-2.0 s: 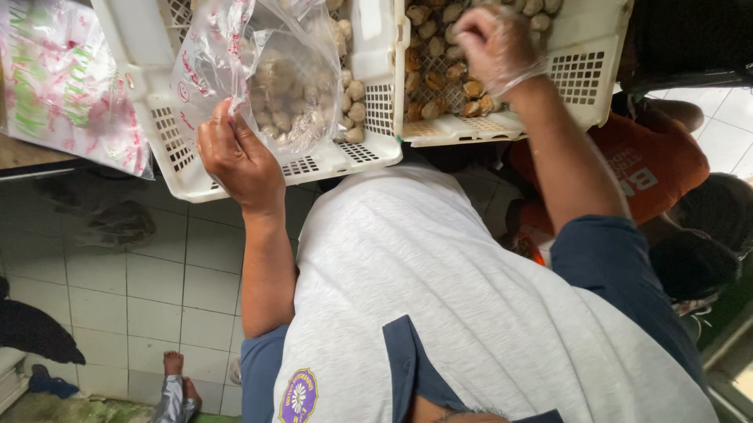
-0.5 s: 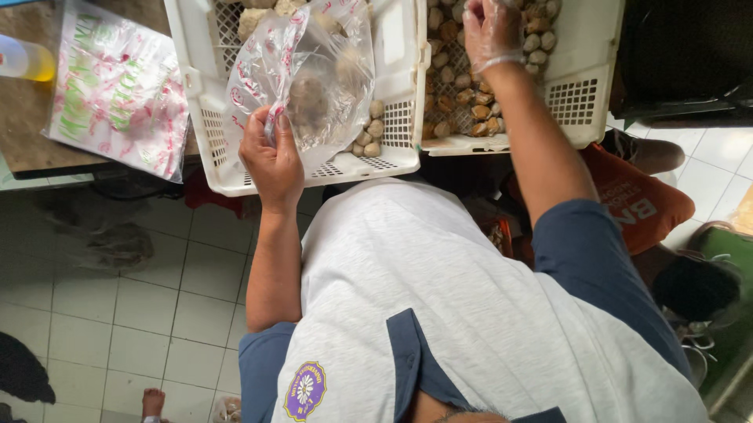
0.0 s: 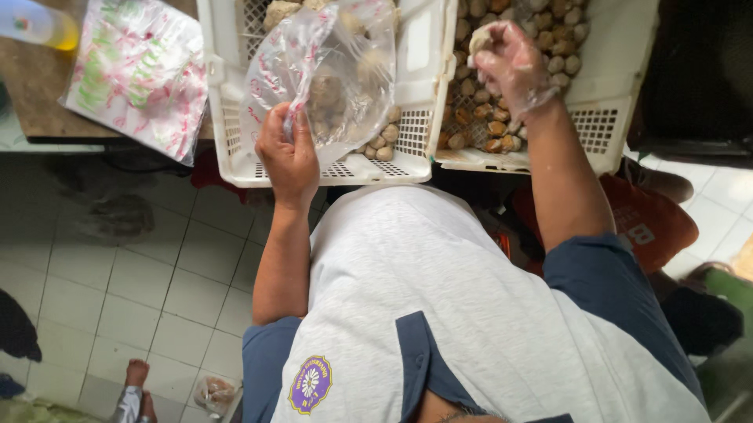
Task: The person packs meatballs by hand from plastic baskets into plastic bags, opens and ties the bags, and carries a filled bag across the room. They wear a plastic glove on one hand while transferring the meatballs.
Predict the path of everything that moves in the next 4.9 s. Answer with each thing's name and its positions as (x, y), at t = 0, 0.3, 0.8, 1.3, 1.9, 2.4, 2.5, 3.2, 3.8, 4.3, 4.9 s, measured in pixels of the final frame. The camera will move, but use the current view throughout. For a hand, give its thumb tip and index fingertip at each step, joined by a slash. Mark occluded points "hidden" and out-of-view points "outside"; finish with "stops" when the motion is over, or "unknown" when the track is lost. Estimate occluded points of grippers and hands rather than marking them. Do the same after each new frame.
clear plastic bag with red print: (324, 80) (325, 87) (321, 83) (320, 88) (323, 92) (341, 99) (344, 98) (296, 96) (312, 84) (321, 97) (329, 90)
left hand: (299, 110)/(301, 109) (300, 112)/(300, 109) (305, 121)/(287, 103) (298, 118)/(289, 101) (299, 102)/(305, 100) (285, 89)/(283, 84) (296, 90)/(292, 91) (315, 111)/(309, 93) (294, 97)/(297, 95) (284, 95)/(288, 94) (301, 102)/(305, 98)
right hand: (466, 58)/(468, 43) (429, 13)/(436, 16) (470, 75)/(463, 42) (470, 52)/(469, 26) (405, 73)/(403, 67) (388, 89)/(392, 60) (386, 114)/(394, 104) (361, 107)/(363, 82) (386, 140)/(378, 131) (394, 120)/(395, 116) (379, 108)/(380, 92)

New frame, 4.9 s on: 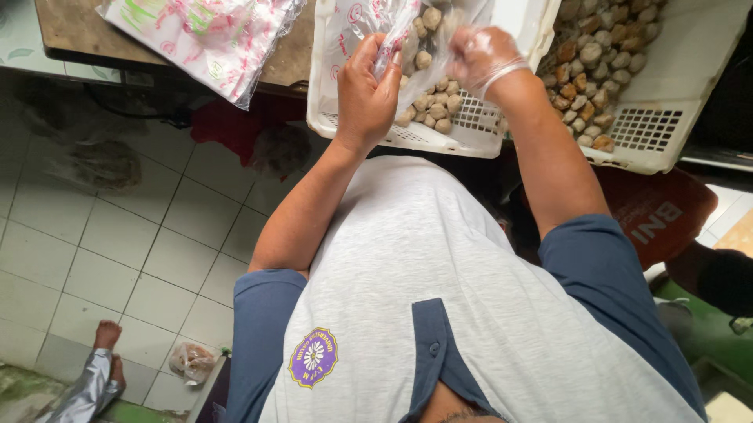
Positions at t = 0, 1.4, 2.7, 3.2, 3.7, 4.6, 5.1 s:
clear plastic bag with red print: (412, 47) (402, 54) (431, 12) (437, 6) (443, 1) (441, 23) (445, 10)
left hand: (398, 52)/(401, 49) (378, 48)/(386, 34) outside unknown
right hand: (448, 77)/(452, 60) (435, 46)/(436, 27) unknown

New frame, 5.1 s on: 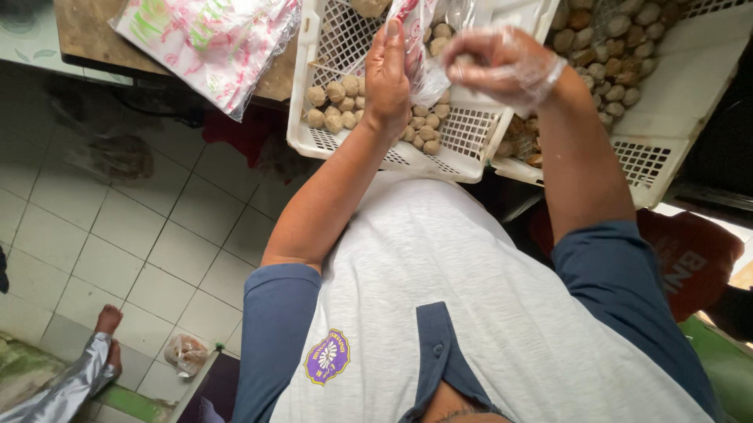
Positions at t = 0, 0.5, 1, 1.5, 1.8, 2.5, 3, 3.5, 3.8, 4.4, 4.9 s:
clear plastic bag with red print: (433, 41) (410, 47) (433, 50) (438, 48) (435, 42) (372, 44) (375, 83) (377, 83) (374, 68) (381, 73) (395, 83)
small round meatball: hidden hidden hidden hidden hidden hidden hidden (442, 131) (376, 95) hidden hidden
right hand: (444, 74)/(440, 73) (430, 57)/(456, 4) (417, 87)/(416, 81) (389, 97)/(389, 96) (398, 115)/(388, 112) (389, 56)/(395, 0) (430, 117)/(424, 111) (435, 147)/(448, 135) (382, 114)/(379, 102) (443, 16)/(438, 21) (461, 78)/(464, 79)

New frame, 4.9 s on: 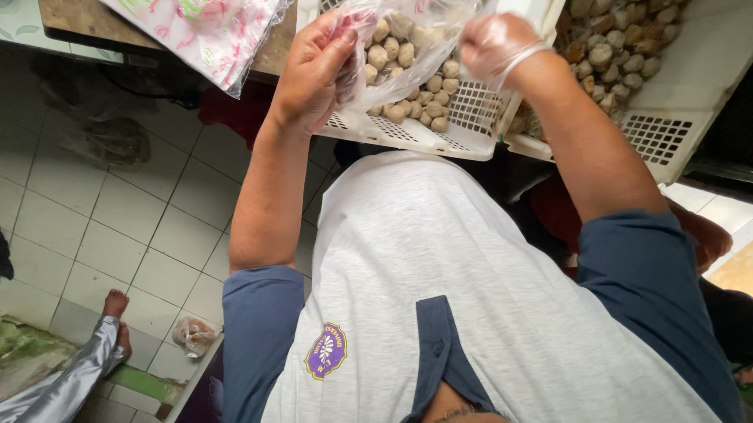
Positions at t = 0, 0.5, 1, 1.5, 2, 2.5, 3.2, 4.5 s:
left hand: (355, 31)/(373, 18) (348, 30)/outside (343, 38)/(362, 18) (337, 38)/(357, 21) (345, 32)/(368, 17) (339, 29)/(366, 6) (332, 34)/(357, 16) (338, 31)/(365, 5)
right hand: (472, 48)/(475, 49) (469, 100)/(467, 89) (462, 93)/(459, 92) (462, 101)/(469, 92) (464, 92)/(468, 80) (465, 115)/(464, 108) (438, 106)/(438, 103) (450, 102)/(445, 97)

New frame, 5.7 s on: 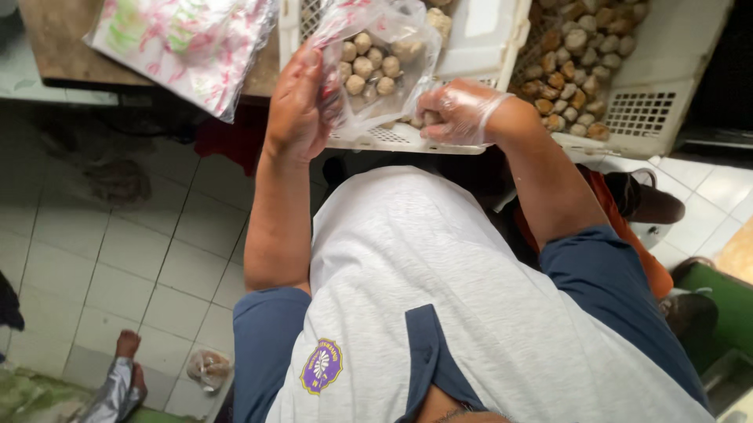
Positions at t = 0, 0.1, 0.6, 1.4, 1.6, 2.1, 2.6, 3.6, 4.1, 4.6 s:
clear plastic bag with red print: (379, 65) (379, 63) (381, 73) (380, 73) (378, 71) (377, 72) (376, 71) (374, 83) stops
small round meatball: (431, 119) (403, 93) hidden hidden hidden hidden hidden hidden hidden hidden
left hand: (313, 52)/(336, 27) (315, 50)/(337, 24) (316, 53)/(339, 32) (315, 55)/(339, 37) (311, 54)/(335, 40) (312, 52)/(334, 50) (318, 58)/(334, 53) (303, 75)/(327, 53) (311, 74)/(338, 47) (310, 71)/(336, 66)
right hand: (425, 127)/(420, 114) (397, 120)/(392, 92) (424, 105)/(421, 101) (448, 124)/(444, 123) (430, 117)/(422, 113) (436, 107)/(437, 104) (407, 97)/(403, 90) (437, 112)/(428, 108) (439, 116)/(447, 101) (413, 101)/(380, 87)

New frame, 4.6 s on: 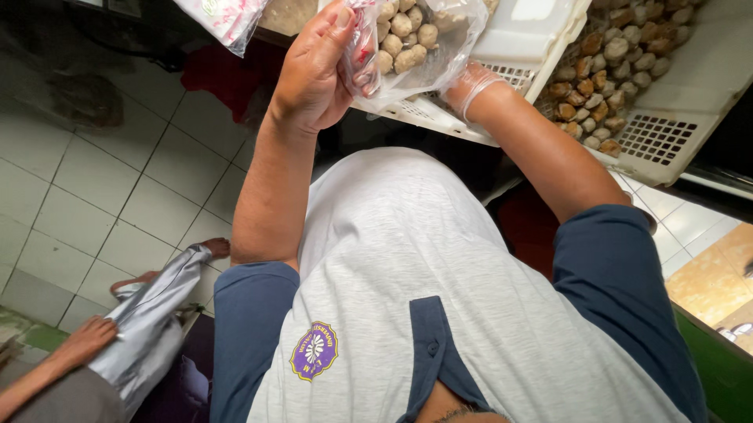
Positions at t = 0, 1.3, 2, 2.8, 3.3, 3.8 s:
clear plastic bag with red print: (412, 42) (408, 30) (404, 18) (397, 20) (390, 22) (397, 17)
left hand: (345, 12)/(374, 14) (376, 70)/(365, 20) outside (317, 1)/outside (323, 7)/outside (323, 1)/outside
right hand: (436, 76)/(405, 53) (431, 70)/(425, 56) (440, 55)/(440, 27) (461, 77)/(457, 74) (427, 38)/(427, 22) (425, 71)/(409, 54)

